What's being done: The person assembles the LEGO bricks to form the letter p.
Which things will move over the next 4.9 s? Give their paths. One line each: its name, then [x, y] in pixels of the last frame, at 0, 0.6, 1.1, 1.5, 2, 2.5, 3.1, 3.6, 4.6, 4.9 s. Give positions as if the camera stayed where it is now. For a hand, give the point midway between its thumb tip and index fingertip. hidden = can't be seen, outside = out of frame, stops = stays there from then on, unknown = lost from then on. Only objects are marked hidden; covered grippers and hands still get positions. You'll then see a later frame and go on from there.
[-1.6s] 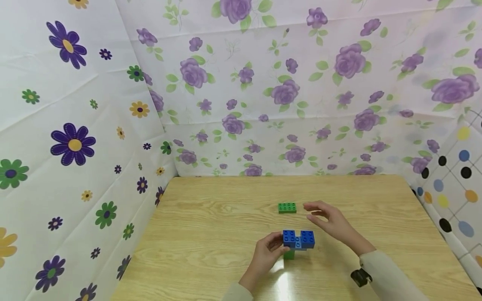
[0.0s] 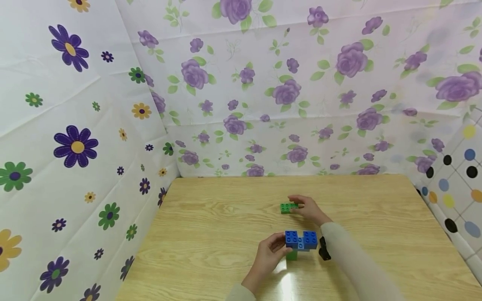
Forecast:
green 2x4 LEGO brick: [289, 208] [289, 208] [290, 207] [292, 205] [296, 201] [297, 203] [297, 208] [296, 214] [298, 231] [298, 233]
right hand: [286, 201] [287, 205] [287, 204] [289, 203] [293, 199] [295, 200] [295, 205] [294, 211] [296, 228] [296, 230]

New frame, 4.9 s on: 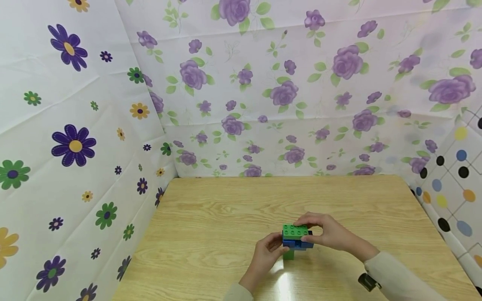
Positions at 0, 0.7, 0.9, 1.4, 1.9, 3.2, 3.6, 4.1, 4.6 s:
green 2x4 LEGO brick: [295, 232] [295, 234] [295, 233] [295, 233] [295, 233] [293, 226] [291, 219] [288, 213] [286, 213]
blue and green LEGO assembly: [295, 245] [295, 247] [294, 246] [295, 246] [295, 246] [293, 241] [291, 237] [288, 235] [286, 234]
right hand: [293, 229] [293, 233] [293, 233] [294, 237] [302, 232] [305, 230] [303, 222] [299, 218] [296, 217]

